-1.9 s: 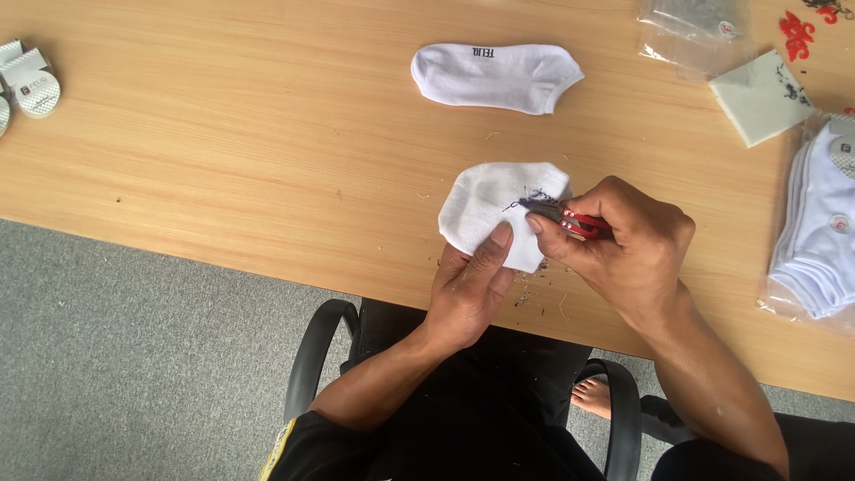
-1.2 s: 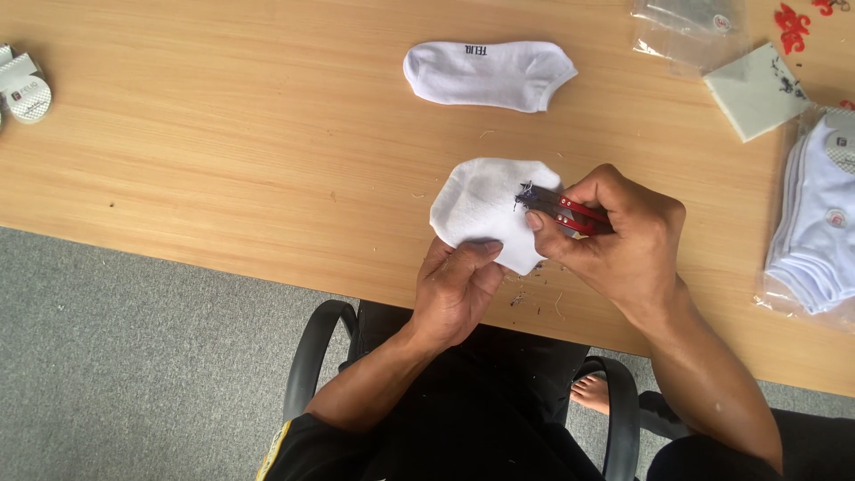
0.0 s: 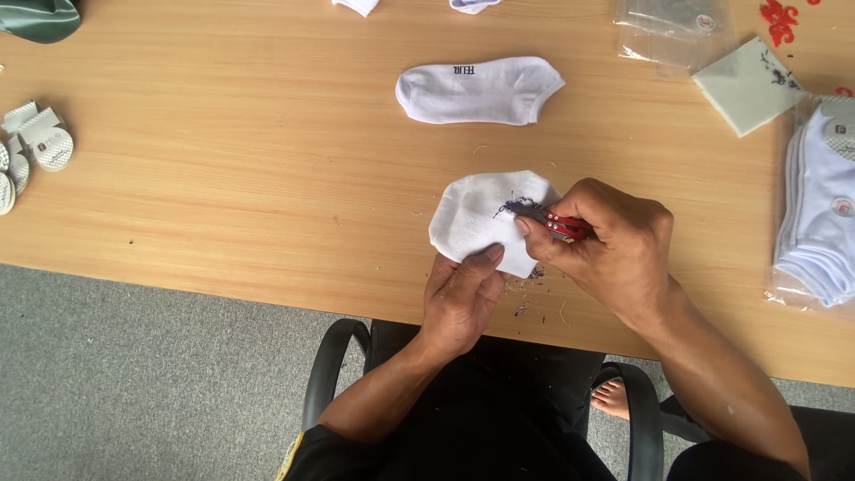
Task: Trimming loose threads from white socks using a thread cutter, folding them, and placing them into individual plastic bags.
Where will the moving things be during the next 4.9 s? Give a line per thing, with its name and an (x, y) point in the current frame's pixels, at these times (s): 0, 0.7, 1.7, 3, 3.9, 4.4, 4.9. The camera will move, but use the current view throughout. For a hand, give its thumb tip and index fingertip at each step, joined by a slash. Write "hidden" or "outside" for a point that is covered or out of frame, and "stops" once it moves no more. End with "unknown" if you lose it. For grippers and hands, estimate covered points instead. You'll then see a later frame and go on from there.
red-handled thread cutter: (550, 220) (553, 220) (559, 213) (574, 204) (615, 173) (567, 216) (613, 211)
left hand: (498, 249)/(512, 207) (497, 250)/(512, 205) (483, 252)/(501, 213) (488, 257)/(501, 212) (446, 228)/(462, 201) (472, 235)/(502, 214) (460, 222)/(492, 198)
right hand: (527, 212)/(562, 221) (523, 218)/(559, 214) (528, 212)/(565, 211) (543, 201)/(575, 207) (587, 170)/(607, 174) (527, 205)/(530, 184) (556, 201)/(567, 209)

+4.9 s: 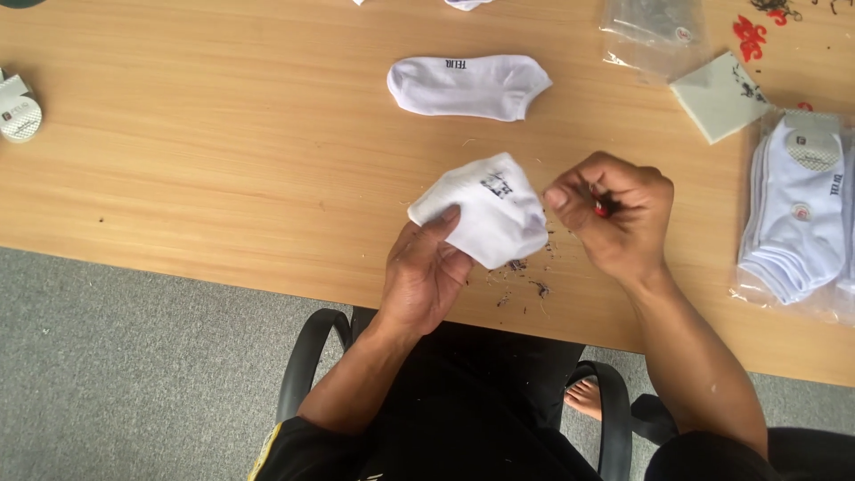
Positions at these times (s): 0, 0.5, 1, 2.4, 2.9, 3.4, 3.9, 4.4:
white ankle sock with dark logo: (485, 210) (474, 201) (474, 200) (477, 198) (475, 205) stops
red-handled thread cutter: (596, 202) (550, 198) (544, 198) (541, 208) stops
left hand: (450, 208)/(481, 186) (452, 202)/(471, 175) (472, 217)/(487, 177) (477, 214)/(494, 182) (480, 223)/(497, 193) (482, 229)/(490, 198) (483, 225)/(496, 174) (486, 236)/(495, 193)
right hand: (543, 190)/(553, 199) (522, 194)/(550, 194) (514, 199)/(552, 201) (512, 205)/(551, 213) (515, 202)/(555, 218) (515, 206)/(559, 210) (510, 210)/(551, 210) (517, 200)/(551, 217)

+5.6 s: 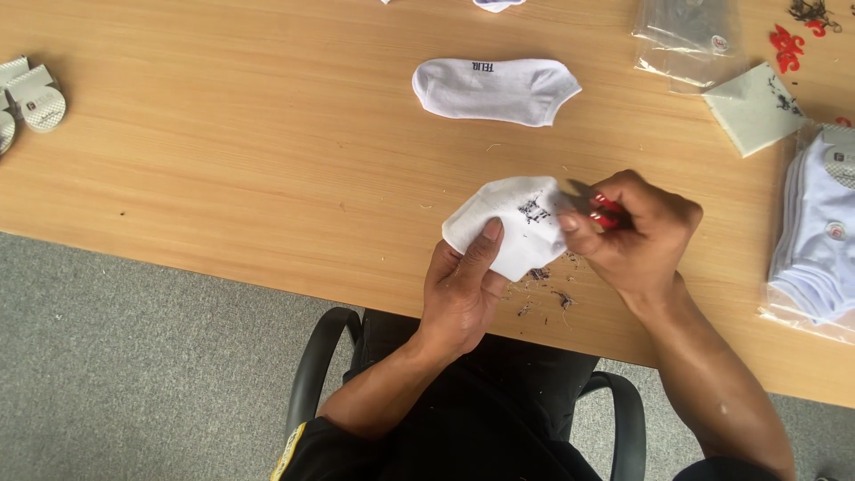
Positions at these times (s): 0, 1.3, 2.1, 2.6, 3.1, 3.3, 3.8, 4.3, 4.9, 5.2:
white ankle sock with dark logo: (512, 224) (523, 219) (525, 211) (523, 217) (517, 215) (514, 215) (505, 208) (528, 225) (513, 188) (504, 191)
red-handled thread cutter: (597, 207) hidden hidden (559, 273) (575, 264) (574, 262) (604, 266) (668, 282) hidden (599, 326)
left hand: (493, 223)/(514, 203) (509, 214)/(536, 192) (476, 196)/(516, 184) (480, 206)/(521, 188) (509, 226)/(524, 194) (517, 227)/(528, 194) (526, 228)/(539, 192) (516, 233)/(535, 199) (486, 184)/(506, 164) (483, 188)/(504, 163)
right hand: (558, 210)/(589, 208) (564, 209)/(567, 194) (592, 210)/(612, 198) (549, 206)/(575, 217) (553, 204)/(574, 217) (549, 208)/(576, 215) (553, 218)/(579, 215) (550, 200)/(554, 191) (603, 199)/(607, 180) (529, 185)/(527, 169)

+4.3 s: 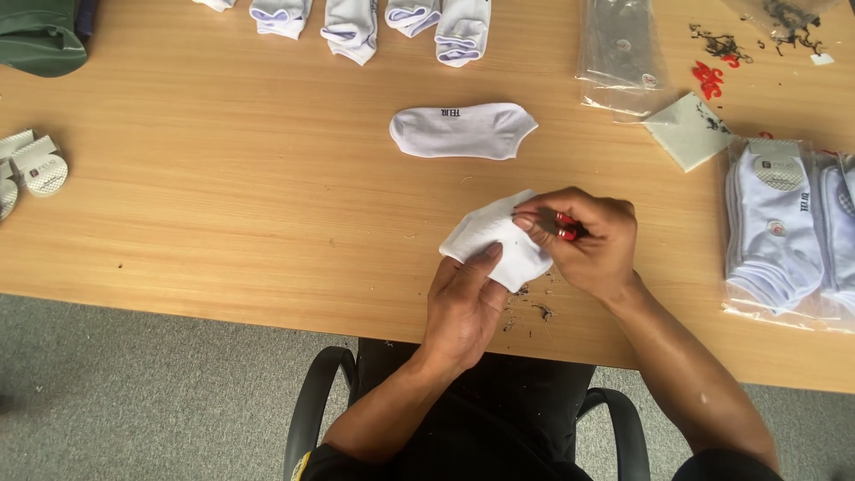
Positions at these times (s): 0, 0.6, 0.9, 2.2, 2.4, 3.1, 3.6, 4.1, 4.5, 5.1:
white ankle sock with dark logo: (501, 240) (485, 210) (477, 213) (476, 217) (463, 204) (473, 185) (437, 141) (448, 170) (445, 176) (469, 117)
red-handled thread cutter: (560, 226) (624, 230) (518, 234) (615, 241) (684, 227) (644, 240) stops
left hand: (491, 248)/(505, 218) (460, 207)/(477, 190) (458, 211)/(475, 189) (464, 223)/(467, 189) (460, 222)/(459, 185) (487, 215)/(506, 156) (451, 176)/(470, 117) (474, 202)/(481, 150) (461, 189)/(454, 155) (439, 103)/(432, 107)
right hand: (517, 216)/(519, 208) (562, 212)/(563, 195) (496, 204)/(492, 189) (527, 204)/(520, 205) (569, 196)/(584, 205) (643, 233)/(651, 233) (643, 223)/(660, 214) (539, 234)/(547, 278) (505, 292)/(530, 257) (483, 88)/(507, 74)

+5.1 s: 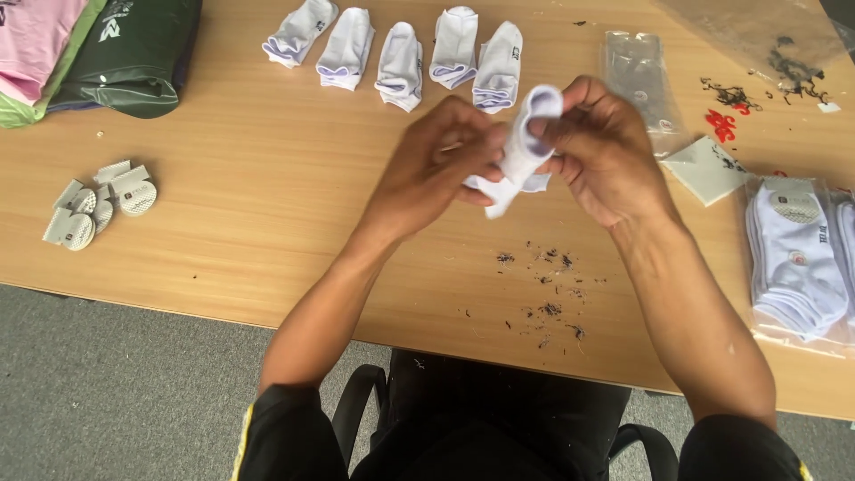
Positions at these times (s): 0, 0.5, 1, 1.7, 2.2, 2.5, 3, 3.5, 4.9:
white ankle sock with dark logo: (522, 150) (545, 135) (554, 102) (558, 114) (553, 94) (556, 114) (583, 82) (550, 72) (541, 99)
left hand: (503, 138)/(493, 142) (548, 123)/(552, 116) (538, 74)/(549, 82) (543, 98)/(527, 88) (523, 69)/(511, 50) (538, 92)/(553, 60) (534, 69)/(538, 67) (492, 39)/(490, 54) (515, 69)/(513, 75)
right hand: (533, 128)/(553, 117) (554, 112)/(554, 107) (579, 125)/(579, 125) (569, 109)/(589, 106) (584, 72)/(592, 22) (578, 100)/(572, 19) (610, 73)/(629, 1) (602, 80)/(611, 51) (571, 84)/(579, 75)

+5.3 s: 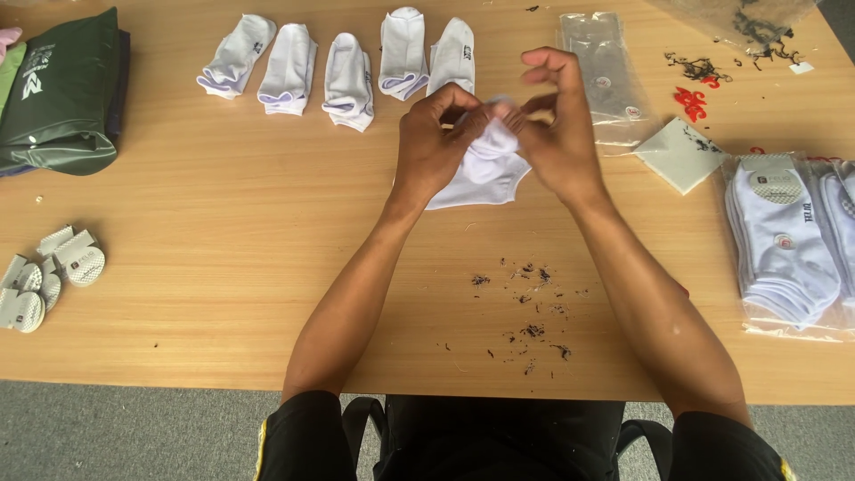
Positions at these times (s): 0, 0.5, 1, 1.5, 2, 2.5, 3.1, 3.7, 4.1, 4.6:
white ankle sock with dark logo: (493, 140) (496, 130) (490, 157) (467, 131) (467, 101) (488, 95) (488, 99) (503, 136) (495, 125) (493, 133)
left hand: (497, 107)/(482, 122) (480, 106)/(478, 112) (503, 109)/(494, 125) (451, 73)/(444, 75) (376, 46)/(360, 93) (395, 59)/(374, 95) (419, 68)/(395, 85) (447, 160)/(453, 160) (445, 103)/(433, 113) (409, 110)/(419, 121)
right hand: (494, 104)/(527, 63) (542, 86)/(541, 89) (508, 111)/(518, 81) (488, 154)/(489, 98) (567, 66)/(548, 72) (569, 87)/(592, 72) (573, 83)/(578, 56) (565, 82)/(577, 43) (597, 72)/(571, 82) (593, 82)/(584, 94)

